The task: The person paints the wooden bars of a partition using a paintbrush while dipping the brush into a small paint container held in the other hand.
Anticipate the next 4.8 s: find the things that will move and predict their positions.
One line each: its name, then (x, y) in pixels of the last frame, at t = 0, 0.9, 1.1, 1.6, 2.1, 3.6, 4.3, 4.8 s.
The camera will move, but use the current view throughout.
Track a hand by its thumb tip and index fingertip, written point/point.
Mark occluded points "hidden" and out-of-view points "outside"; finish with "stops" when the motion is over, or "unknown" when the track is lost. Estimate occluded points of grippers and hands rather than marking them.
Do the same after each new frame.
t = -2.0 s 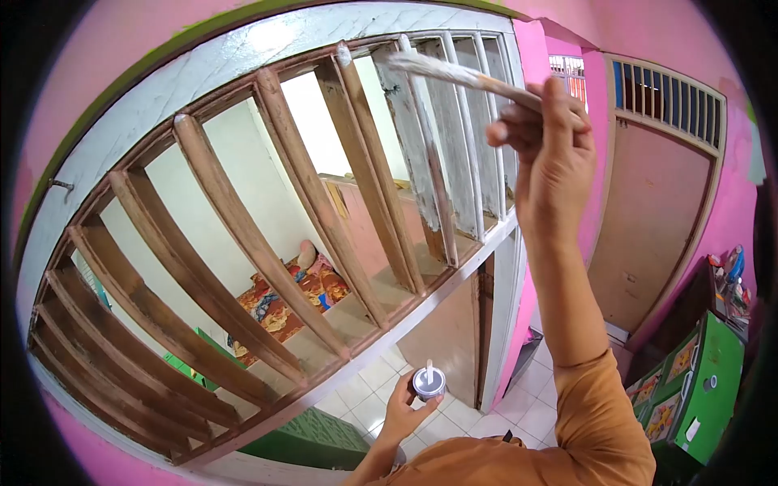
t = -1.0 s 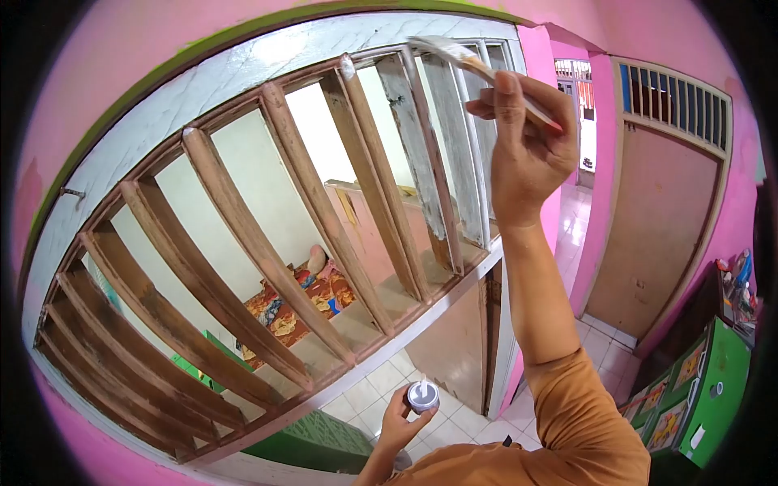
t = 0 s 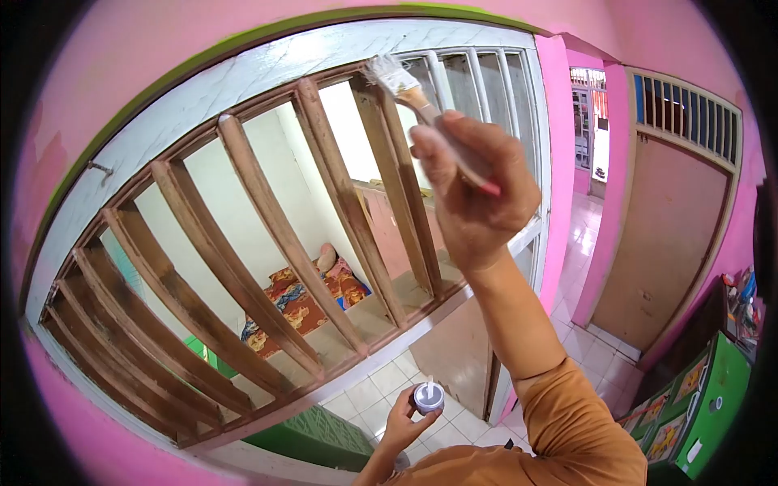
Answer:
wooden-handled paintbrush: (425, 112) (386, 129) (407, 106) (442, 96) (435, 112) (454, 138) (485, 145) (495, 178)
right hand: (421, 138)/(450, 119) (383, 174)/(425, 140) (401, 140)/(434, 119) (448, 124)/(470, 109) (448, 133)/(467, 122) (485, 149)/(492, 135) (516, 167)/(515, 152) (530, 192)/(527, 187)

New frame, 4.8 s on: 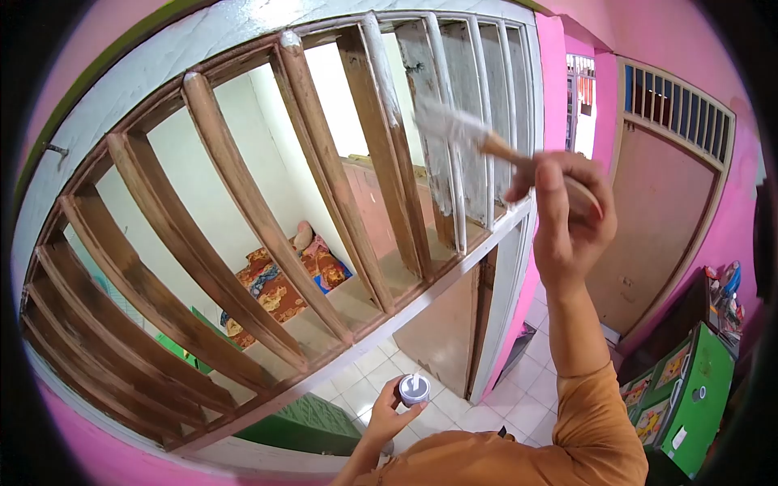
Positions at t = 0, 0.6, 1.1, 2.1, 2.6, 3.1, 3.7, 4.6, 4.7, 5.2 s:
wooden-handled paintbrush: (503, 151) (473, 135) (474, 153) (470, 224) (469, 216) (482, 212) (503, 211) (506, 157) (504, 139) (505, 136)
right hand: (542, 169)/(538, 164) (508, 159)/(509, 147) (523, 180)/(526, 172) (485, 214)/(490, 209) (499, 231)/(498, 224) (493, 203)/(495, 201) (515, 235)/(512, 213) (539, 159)/(513, 153) (535, 142)/(508, 135) (541, 136)/(509, 127)

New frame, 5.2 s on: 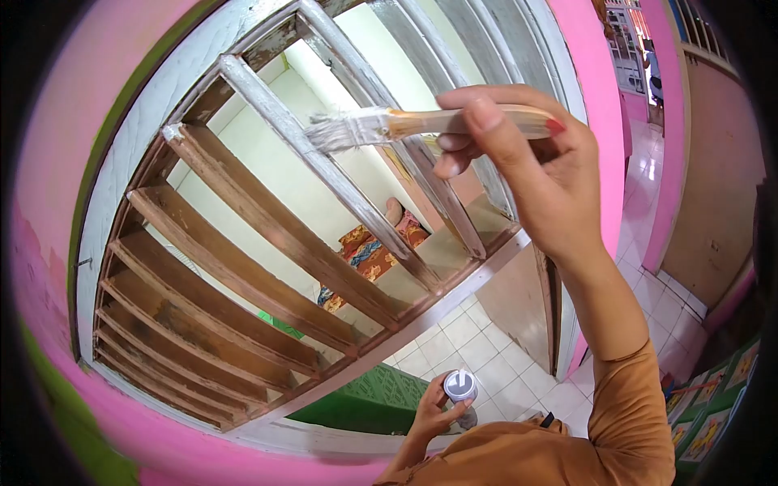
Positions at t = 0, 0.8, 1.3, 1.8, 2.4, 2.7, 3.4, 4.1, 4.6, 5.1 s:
wooden-handled paintbrush: (425, 123) (480, 259) (478, 307) (408, 275) (425, 280) (442, 314) (436, 325) (360, 244) (480, 268) (488, 290)
left hand: (471, 401)/(458, 374) (469, 403)/(458, 375) (464, 404)/(455, 373) (463, 406)/(456, 375) (456, 410)/(449, 379) (455, 410)/(449, 379) (458, 407)/(450, 376) (460, 406)/(453, 376) stops
right hand: (485, 102)/(444, 101) (512, 253)/(502, 244) (499, 312)/(498, 302) (434, 310)/(432, 290) (446, 298)/(442, 292) (454, 320)/(455, 319) (453, 336)/(451, 329) (382, 278)/(384, 251) (523, 277)/(507, 257) (522, 290)/(507, 280)

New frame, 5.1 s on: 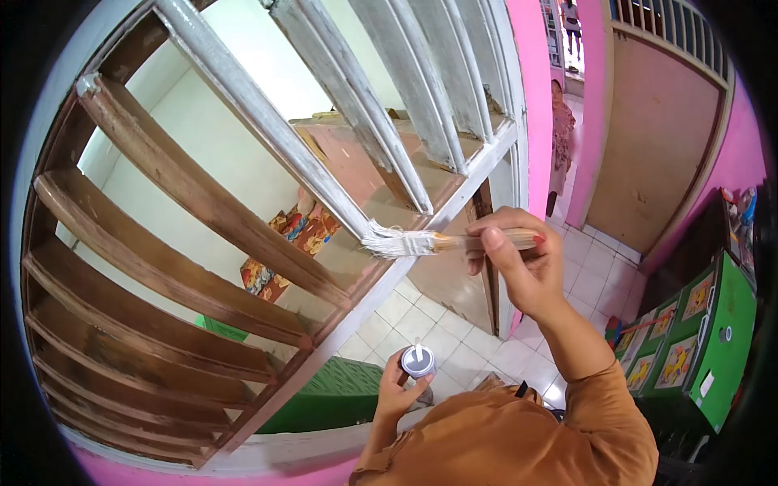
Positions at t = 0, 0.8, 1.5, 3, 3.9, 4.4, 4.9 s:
wooden-handled paintbrush: (452, 242) (485, 242) (451, 335) (468, 316) (501, 291) (514, 280) (528, 258)
small paint can with stir stick: (417, 362) (418, 361) (429, 343) (429, 335) (443, 312) (445, 303) (452, 297)
left hand: (432, 376)/(414, 349) (431, 377)/(413, 348) (440, 361)/(423, 326) (442, 354)/(423, 318) (456, 334)/(436, 291) (460, 328)/(441, 281) (465, 324)/(443, 273)
right hand: (491, 235)/(470, 228) (539, 242)/(517, 234) (466, 324)/(471, 320) (497, 292)/(489, 304) (531, 278)/(517, 285) (549, 268)/(530, 271) (566, 249)/(547, 253)

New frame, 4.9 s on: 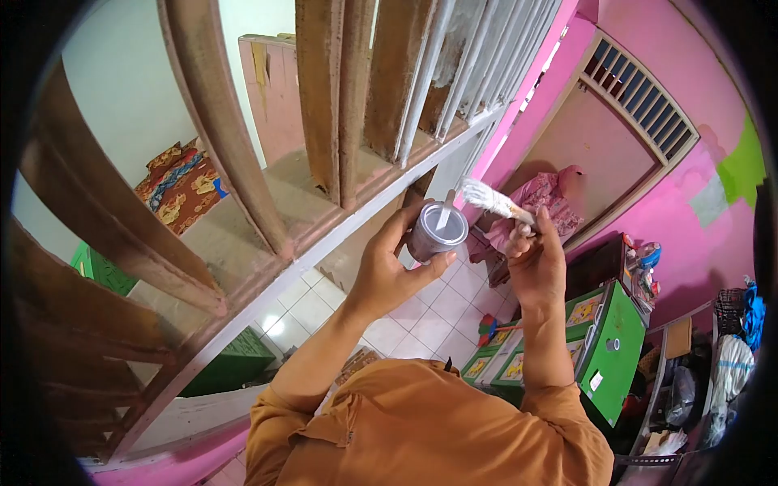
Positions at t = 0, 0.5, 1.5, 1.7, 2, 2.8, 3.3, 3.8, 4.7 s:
wooden-handled paintbrush: (511, 211) (526, 126) (478, 90) (498, 52) (498, 42) (500, 79) (477, 120) (486, 124) (528, 35)
small paint can with stir stick: (439, 231) (415, 248) (365, 302) (363, 301) (364, 304) (365, 308) (360, 308) (358, 308) (364, 308)
left hand: (451, 259)/(432, 206) (429, 275)/(411, 224) (381, 322)/(361, 285) (379, 323)/(358, 285) (380, 324)/(360, 288) (379, 325)/(361, 293) (375, 327)/(357, 292) (373, 325)/(354, 290) (378, 327)/(360, 294)
right hand: (546, 211)/(529, 210) (584, 132)/(559, 128) (474, 98)/(481, 89) (512, 50)/(509, 43) (499, 45)/(508, 43) (508, 92)/(515, 79) (470, 127)/(474, 113) (481, 129)/(489, 124) (548, 40)/(548, 23)

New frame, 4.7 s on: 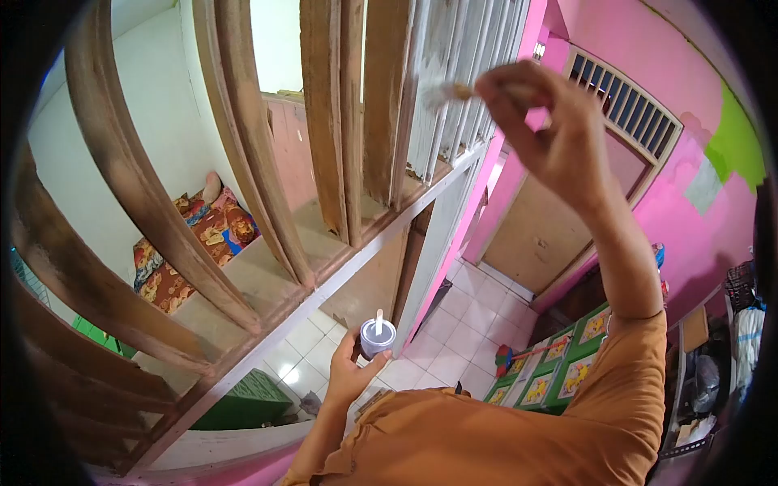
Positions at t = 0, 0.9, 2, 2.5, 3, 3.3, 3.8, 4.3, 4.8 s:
wooden-handled paintbrush: (474, 92) (467, 49) outside (518, 5) (542, 9) (535, 2) (523, 51) (548, 29) (500, 158)
right hand: (490, 93)/(489, 79) (460, 49)/(479, 52) outside (530, 11)/outside (562, 4)/(565, 4) (550, 8)/(558, 4) (537, 64)/(547, 58) (568, 36)/(563, 23) (519, 162)/(515, 161)

